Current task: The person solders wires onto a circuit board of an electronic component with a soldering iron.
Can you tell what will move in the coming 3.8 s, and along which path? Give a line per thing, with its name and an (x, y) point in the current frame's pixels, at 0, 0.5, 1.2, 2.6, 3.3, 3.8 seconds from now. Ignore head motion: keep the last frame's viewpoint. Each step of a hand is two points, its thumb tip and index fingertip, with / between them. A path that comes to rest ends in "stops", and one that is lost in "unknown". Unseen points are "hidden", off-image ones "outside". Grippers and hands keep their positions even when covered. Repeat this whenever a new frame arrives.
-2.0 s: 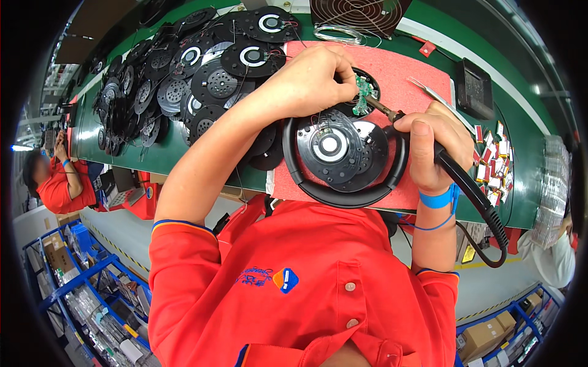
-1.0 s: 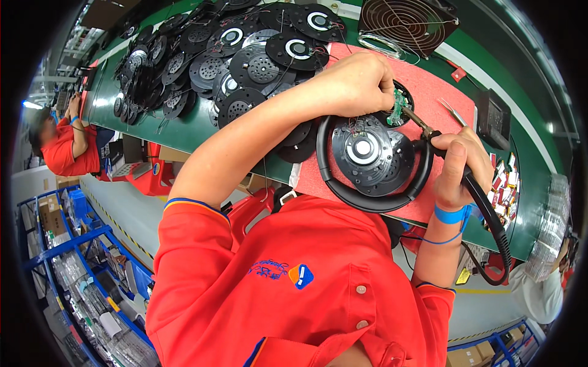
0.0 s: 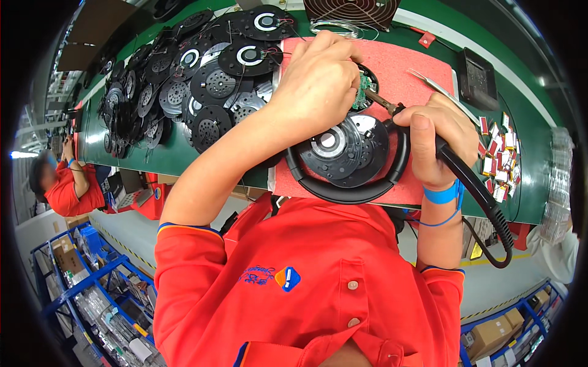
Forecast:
black-handled soldering iron: (430, 139) (426, 139) (442, 108) (398, 185) (535, 81) (505, 152)
black headphone assembly with green circuit board: (347, 139) (347, 140) (355, 136) (353, 139) (518, 60) (532, 67)
left hand: (350, 85)/(350, 86) (351, 86)/(352, 85) (353, 90)/(356, 82) (313, 167)/(317, 164) (282, 159)/(279, 156) (288, 142)/(294, 139)
right hand: (407, 109)/(405, 118) (408, 110)/(403, 117) (457, 118)/(441, 94) (377, 207)/(378, 200) (523, 81)/(530, 77) (480, 167)/(493, 163)

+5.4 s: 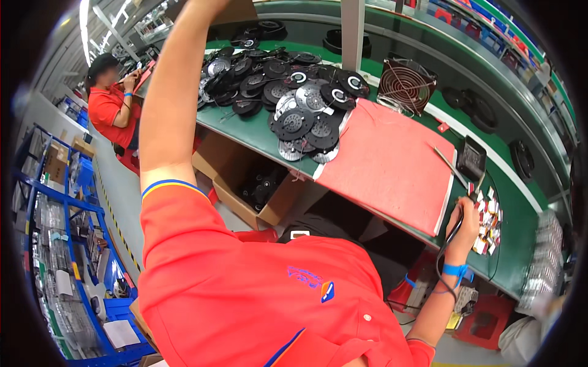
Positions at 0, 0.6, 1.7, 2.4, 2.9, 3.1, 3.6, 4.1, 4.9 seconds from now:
black-handled soldering iron: (469, 202) (459, 233) (471, 225) (446, 196) (432, 180) (430, 168) (428, 159) (423, 163) (436, 155)
black headphone assembly with green circuit board: (268, 30) (266, 32) (348, 99) (387, 168) (387, 168) (387, 168) (387, 168) (387, 168) (388, 178)
small red and silver battery with wires: hidden hidden (454, 211) (420, 192) (386, 178) (388, 185) (374, 177) (376, 176) (376, 142)
left hand: outside (284, 46)/(276, 35) (308, 116)/(317, 107) (380, 192)/(395, 175) (386, 186)/(396, 175) (385, 183)/(390, 175) (387, 167)/(388, 167) (388, 160)/(385, 163) (384, 147)/(382, 145)
right hand: (460, 208)/(462, 201) (455, 228)/(463, 224) (456, 219)/(461, 218) (423, 200)/(435, 195) (403, 187)/(417, 179) (400, 180)/(416, 168) (397, 171)/(413, 160) (395, 175)/(409, 162) (446, 146)/(429, 154)

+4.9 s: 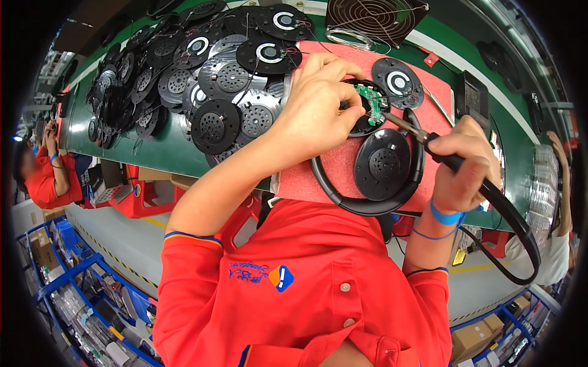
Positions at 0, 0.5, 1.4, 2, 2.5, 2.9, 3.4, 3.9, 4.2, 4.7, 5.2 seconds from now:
black-handled soldering iron: (455, 161) (438, 154) (435, 154) (443, 157) (435, 155) (433, 156) (438, 159) (437, 159) (448, 163) (432, 207) (477, 213)
black headphone assembly with green circuit board: (369, 147) (369, 148) (368, 148) (367, 149) (366, 148) (366, 149) (366, 148) (366, 148) (367, 148) (374, 144) (425, 154)
right hand: (478, 165)/(440, 145) (435, 133)/(418, 135) (437, 136)/(417, 137) (442, 137)/(424, 139) (432, 133)/(417, 140) (429, 134)/(415, 141) (432, 135)/(419, 142) (422, 133)/(416, 141) (445, 144)/(429, 142) (396, 221)/(408, 210) (445, 240)/(459, 234)

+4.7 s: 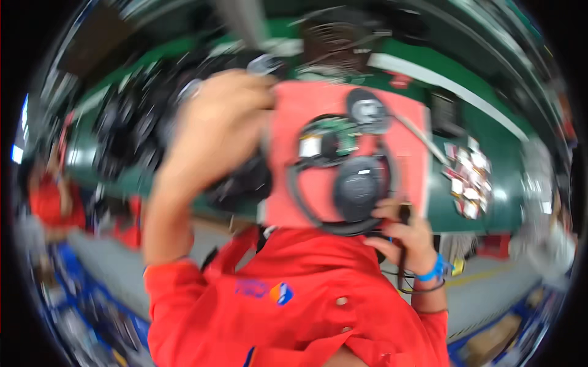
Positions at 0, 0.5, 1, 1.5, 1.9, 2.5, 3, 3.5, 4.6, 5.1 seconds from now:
black-handled soldering iron: (404, 220) (443, 217) (476, 24) outside (508, 168) (469, 144) (491, 129) (448, 149) (417, 136) (415, 136)
black headphone assembly with green circuit board: (344, 172) (379, 175) (413, 0) (396, 15) hidden hidden hidden hidden hidden hidden
black headphone assembly with green circuit board: hidden hidden (217, 25) (157, 15) (117, 109) (343, 170) (350, 181) stops
round black speaker plate: hidden hidden hidden hidden hidden (346, 131) (353, 139) (357, 108) (357, 98) (357, 98)
small red and silver battery with wires: hidden hidden hidden hidden hidden hidden (463, 121) (400, 157) (352, 163) (351, 159)
left hand: (263, 115)/(267, 102) (198, 49)/(200, 45) (217, 41)/(215, 35) (141, 50)/(136, 41) (107, 198)/(102, 174) (287, 202)/(298, 190) (322, 185)/(326, 162) (347, 124)/(364, 92) (371, 141)/(370, 146) (370, 137)/(370, 142)
right hand: (372, 239)/(381, 227) (415, 247)/(426, 240) (454, 35)/(460, 21) outside (488, 172)/(494, 164) (470, 140)/(473, 135) (473, 130)/(479, 124) (416, 161)/(429, 159) (377, 152)/(401, 138) (376, 151)/(399, 137)

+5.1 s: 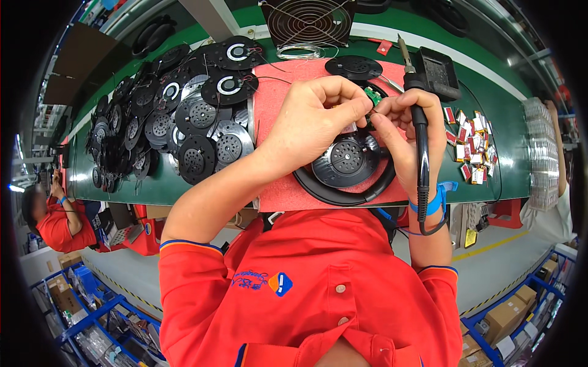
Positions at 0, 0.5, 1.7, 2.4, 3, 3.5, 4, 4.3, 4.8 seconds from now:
black-handled soldering iron: (416, 99) (423, 101) (391, 99) (417, 130) (383, 137) (380, 136) (391, 137) stops
black headphone assembly with green circuit board: (346, 150) (346, 150) (326, 146) (321, 148) stops
small red and silver battery with wires: (349, 128) (360, 140) (288, 128) (310, 127) (310, 130) (311, 129) (312, 129) hidden hidden
left hand: (366, 102)/(368, 108) (380, 110)/(378, 112) (308, 104)/(308, 108) (312, 104)/(311, 100) (315, 110)/(316, 106) stops
right hand: (376, 118)/(399, 100) (382, 123)/(405, 100) (363, 123)/(371, 99) (446, 147)/(408, 112) (377, 124)/(371, 128) (371, 120)/(368, 129) (387, 121)/(377, 128) (394, 120)/(381, 127) (386, 121)/(376, 128)

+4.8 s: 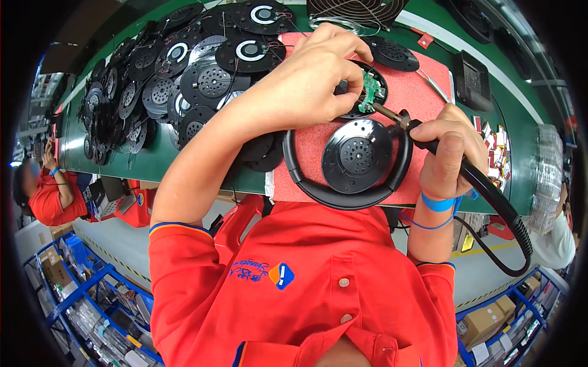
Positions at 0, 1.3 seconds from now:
right hand: (441, 129)/(421, 131) (421, 119)/(412, 129)

